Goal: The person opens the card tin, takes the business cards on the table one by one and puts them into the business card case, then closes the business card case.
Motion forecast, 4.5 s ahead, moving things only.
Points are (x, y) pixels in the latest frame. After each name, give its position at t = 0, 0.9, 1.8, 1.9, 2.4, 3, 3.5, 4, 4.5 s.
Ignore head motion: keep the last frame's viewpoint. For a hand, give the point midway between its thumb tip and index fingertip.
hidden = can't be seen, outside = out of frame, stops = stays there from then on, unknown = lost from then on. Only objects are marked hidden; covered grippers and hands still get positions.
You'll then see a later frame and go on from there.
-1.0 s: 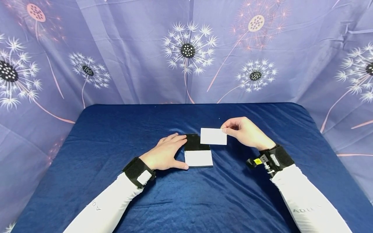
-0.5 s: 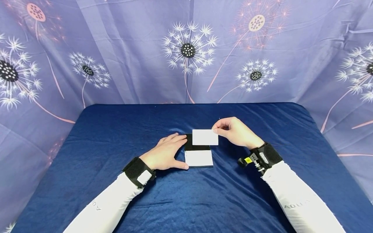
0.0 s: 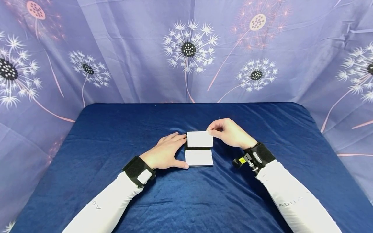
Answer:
white business card: (200, 139) (197, 144) (198, 150) (198, 150) (198, 152) (198, 154) (198, 156) stops
right hand: (210, 132) (207, 138) (207, 143) (208, 143) (208, 145) (208, 148) (208, 150) stops

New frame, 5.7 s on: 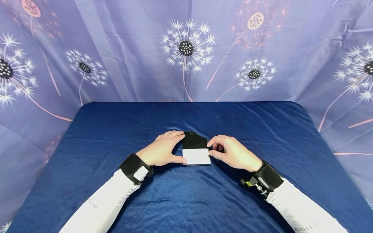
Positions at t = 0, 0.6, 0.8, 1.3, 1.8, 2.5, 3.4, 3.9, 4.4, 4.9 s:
left hand: (188, 147) (185, 133) (185, 132) (185, 133) (185, 132) (185, 132) (187, 139) (187, 145) (187, 151) (188, 154)

